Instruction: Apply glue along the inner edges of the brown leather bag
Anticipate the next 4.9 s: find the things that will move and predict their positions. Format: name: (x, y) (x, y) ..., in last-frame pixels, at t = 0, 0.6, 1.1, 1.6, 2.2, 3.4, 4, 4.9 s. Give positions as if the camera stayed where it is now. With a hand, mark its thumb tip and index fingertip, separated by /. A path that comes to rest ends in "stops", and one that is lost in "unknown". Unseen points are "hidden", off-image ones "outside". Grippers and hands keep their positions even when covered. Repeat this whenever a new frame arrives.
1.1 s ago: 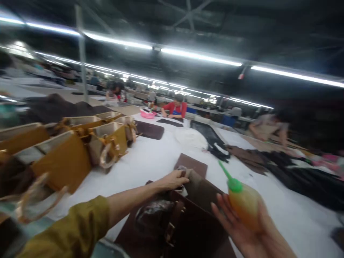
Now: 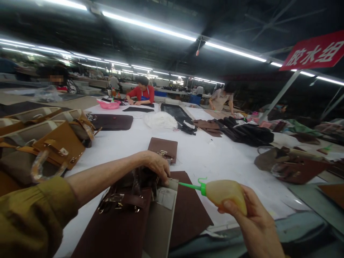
glue squeeze bottle with green nozzle: (223, 194) (216, 193) (217, 203) (216, 203) (211, 205) (205, 237) (200, 250) (214, 230)
brown leather handbag with olive lining: (134, 217) (131, 218) (132, 219) (129, 220) (131, 219) (134, 219) (133, 221) (139, 195)
left hand: (167, 187)/(164, 186) (166, 190)/(165, 190) (165, 189)/(164, 190) (166, 187)/(162, 187) (167, 186)/(163, 186) (166, 188)/(163, 186) (166, 191)/(163, 187) (171, 182)/(170, 174)
right hand: (225, 197)/(227, 187) (218, 197)/(221, 186) (217, 210)/(225, 196) (216, 208)/(222, 196) (214, 209)/(216, 198) (206, 244)/(208, 227) outside/(204, 237) (216, 232)/(218, 219)

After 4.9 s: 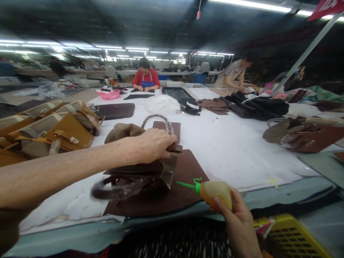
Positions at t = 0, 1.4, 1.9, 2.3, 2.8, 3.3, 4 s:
glue squeeze bottle with green nozzle: (215, 194) (196, 169) (197, 172) (197, 178) (199, 180) (198, 187) (198, 186)
brown leather handbag with olive lining: (141, 168) (143, 173) (144, 176) (143, 178) (143, 186) stops
left hand: (171, 156)/(169, 149) (161, 154)/(162, 158) (156, 161)/(158, 167) (157, 162)/(159, 167) (156, 172)/(159, 177) (154, 176)/(159, 180) (154, 178)/(158, 180)
right hand: (217, 195)/(220, 186) (196, 169)/(198, 163) (197, 173)/(200, 167) (197, 177)/(198, 171) (199, 179)/(200, 173) (198, 185)/(199, 181) (199, 183)/(199, 181)

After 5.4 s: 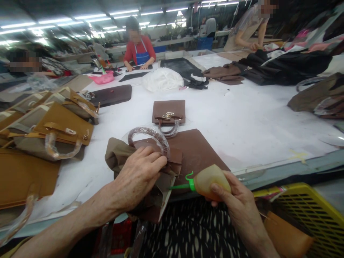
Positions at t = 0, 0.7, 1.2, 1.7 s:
glue squeeze bottle with green nozzle: (210, 183) (211, 200) (215, 202) (214, 213)
right hand: (210, 182)/(209, 175) (213, 198)/(209, 192) (216, 198)/(212, 193) (215, 206)/(211, 200)

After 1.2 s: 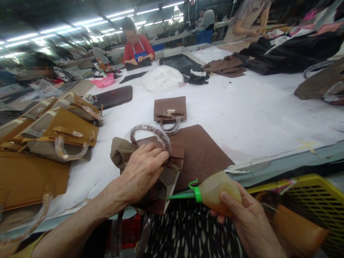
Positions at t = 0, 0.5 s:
glue squeeze bottle with green nozzle: (219, 193) (217, 204)
right hand: (219, 190)/(215, 185) (218, 197)/(215, 192)

